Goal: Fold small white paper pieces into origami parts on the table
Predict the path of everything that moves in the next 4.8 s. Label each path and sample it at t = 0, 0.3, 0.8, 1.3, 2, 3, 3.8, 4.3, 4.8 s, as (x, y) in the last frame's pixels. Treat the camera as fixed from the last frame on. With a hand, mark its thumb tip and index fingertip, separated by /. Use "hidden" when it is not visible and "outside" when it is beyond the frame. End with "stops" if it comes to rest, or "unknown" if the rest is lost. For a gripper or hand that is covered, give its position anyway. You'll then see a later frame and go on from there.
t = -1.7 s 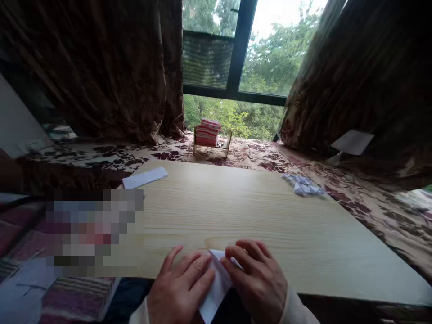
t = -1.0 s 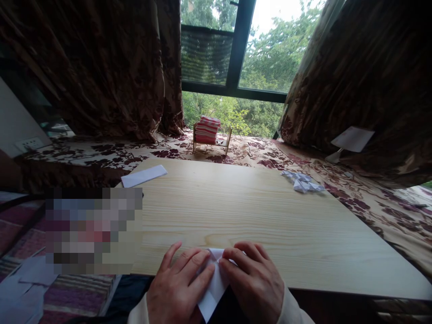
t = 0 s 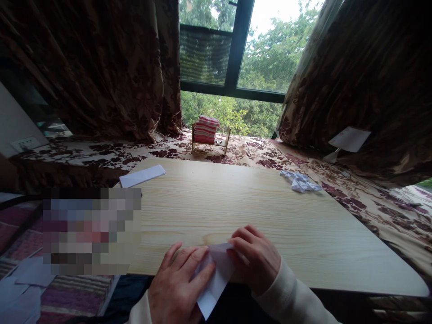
left hand: (196, 291)/(217, 266) (198, 292)/(217, 266) (200, 291)/(218, 265) (204, 291)/(218, 268) (196, 289)/(215, 262) (211, 288)/(218, 258) (219, 270)/(223, 253) (221, 270)/(226, 254) (221, 271)/(229, 255)
right hand: (229, 246)/(227, 252) (232, 246)/(234, 253) (226, 258)/(221, 261) (226, 263)/(222, 263) (230, 258)/(226, 263) (231, 256)/(225, 259) (230, 259)/(225, 259) (231, 259)/(226, 258) (241, 252)/(233, 253)

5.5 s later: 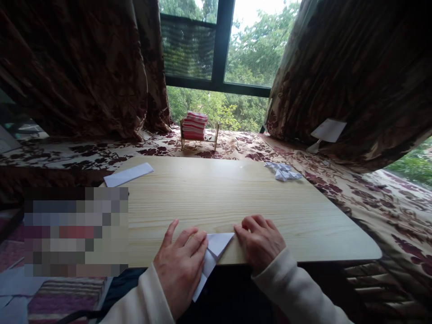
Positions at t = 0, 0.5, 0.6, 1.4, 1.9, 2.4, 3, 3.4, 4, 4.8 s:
partly folded white paper piece: (210, 257) (207, 257) (207, 255) (211, 253) (213, 256) (212, 257) (213, 263) (211, 264) stops
left hand: (208, 257)/(215, 243) (200, 253)/(204, 227) (198, 246)/(201, 229) (206, 235)/(203, 253) (205, 237)/(202, 256) (207, 244)/(209, 249) (211, 246)/(219, 249) (212, 246)/(218, 252) (214, 254)/(217, 274) (212, 255)/(212, 275)
right hand: (242, 233)/(235, 230) (228, 240)/(231, 241) (225, 235)/(232, 240) (219, 243)/(220, 248) (215, 234)/(215, 235) (223, 236)/(214, 233) (221, 236)/(214, 239) (218, 241)/(212, 237) (202, 237)/(203, 240) (211, 219)/(209, 231)

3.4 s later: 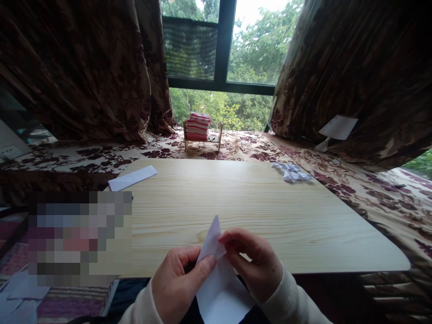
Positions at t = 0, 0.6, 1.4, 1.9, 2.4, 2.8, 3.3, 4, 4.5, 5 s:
partly folded white paper piece: (219, 278) (219, 283) (218, 283) (222, 281) (218, 279) (217, 281) (211, 280) (208, 281) (208, 284) (213, 277)
left hand: (220, 258)/(225, 263) (223, 269)/(226, 291) (221, 270)/(221, 291) (223, 271)/(228, 279) (221, 289)/(226, 278) (210, 258)/(212, 279) (205, 244)/(202, 260) (208, 227)/(205, 243) (209, 222)/(209, 229) (208, 247)/(207, 262)
right hand: (225, 250)/(219, 247) (209, 248)/(210, 251) (218, 227)/(215, 240) (219, 243)/(227, 263) (217, 239)/(230, 261) (215, 252)/(219, 263) (210, 251)/(221, 263) (207, 254)/(222, 263) (207, 253)/(221, 261) (215, 244)/(225, 258)

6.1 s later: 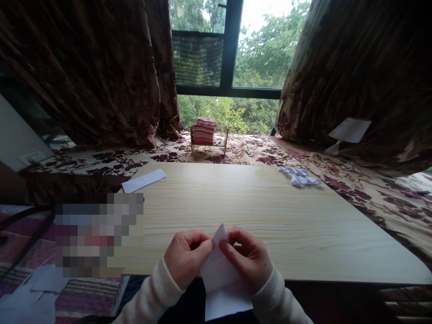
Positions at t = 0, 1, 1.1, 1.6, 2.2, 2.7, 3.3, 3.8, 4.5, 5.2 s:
partly folded white paper piece: (222, 276) (207, 276) (205, 279) (203, 281) (205, 279) (208, 278) (206, 282) (209, 268) (215, 269) (218, 260)
left hand: (216, 241)/(215, 254) (212, 236)/(213, 243) (211, 236)/(213, 244) (205, 236)/(213, 244) (201, 246)/(213, 240) (202, 251)/(215, 239) (204, 245)/(206, 234) (202, 243)/(200, 229) (209, 248)/(210, 233) (208, 248)/(207, 251)
right hand: (220, 243)/(221, 244) (219, 249)/(207, 247) (218, 249)/(205, 247) (217, 251)/(203, 248) (219, 251)/(203, 247) (221, 251)/(203, 248) (220, 255)/(202, 250) (219, 246)/(214, 246) (222, 243)/(215, 245) (227, 234)/(222, 239)

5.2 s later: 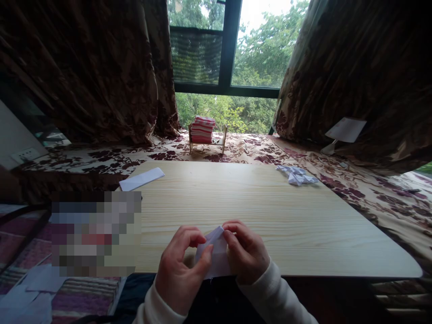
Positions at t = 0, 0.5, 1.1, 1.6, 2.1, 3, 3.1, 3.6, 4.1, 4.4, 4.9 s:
partly folded white paper piece: (217, 257) (218, 264) (221, 267) (223, 268) (222, 264) (222, 271) (222, 271) (220, 269) (219, 264) (219, 263) (221, 265)
left hand: (207, 245)/(206, 248) (206, 244)/(210, 252) (209, 247)/(213, 257) (211, 247)/(213, 257) (215, 251)/(220, 244) (219, 250)/(224, 245) (218, 250)/(224, 246) (210, 246)/(221, 241) (211, 245)/(221, 240) (211, 244)/(221, 240) (213, 246)/(225, 241)
right hand: (226, 232)/(221, 237) (223, 239)/(216, 229) (221, 239)/(218, 243) (224, 236)/(219, 242) (224, 231)/(222, 238) (220, 245)/(219, 243) (219, 246)/(220, 244) (221, 245)/(220, 247) (220, 245)/(219, 247) (222, 243)/(219, 248) (225, 244)/(222, 249)

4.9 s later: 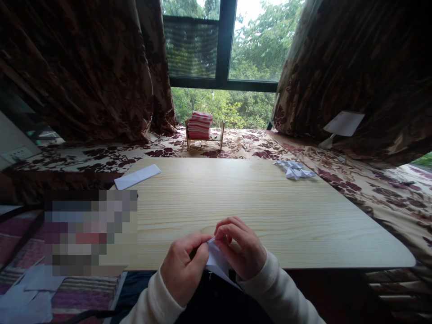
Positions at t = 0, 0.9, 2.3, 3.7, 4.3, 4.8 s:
partly folded white paper piece: (217, 261) (218, 272) (217, 278) (213, 262) (215, 234) (211, 250)
left hand: (209, 242)/(221, 237) (214, 244)/(220, 242) (210, 228)/(208, 245) (204, 226)/(201, 226) (201, 230)/(199, 228) (197, 262)/(208, 253)
right hand: (220, 240)/(218, 245) (217, 241)/(216, 236) (215, 238)/(221, 253) (232, 217)/(228, 228) (216, 232)/(216, 209) (218, 235)/(210, 231)

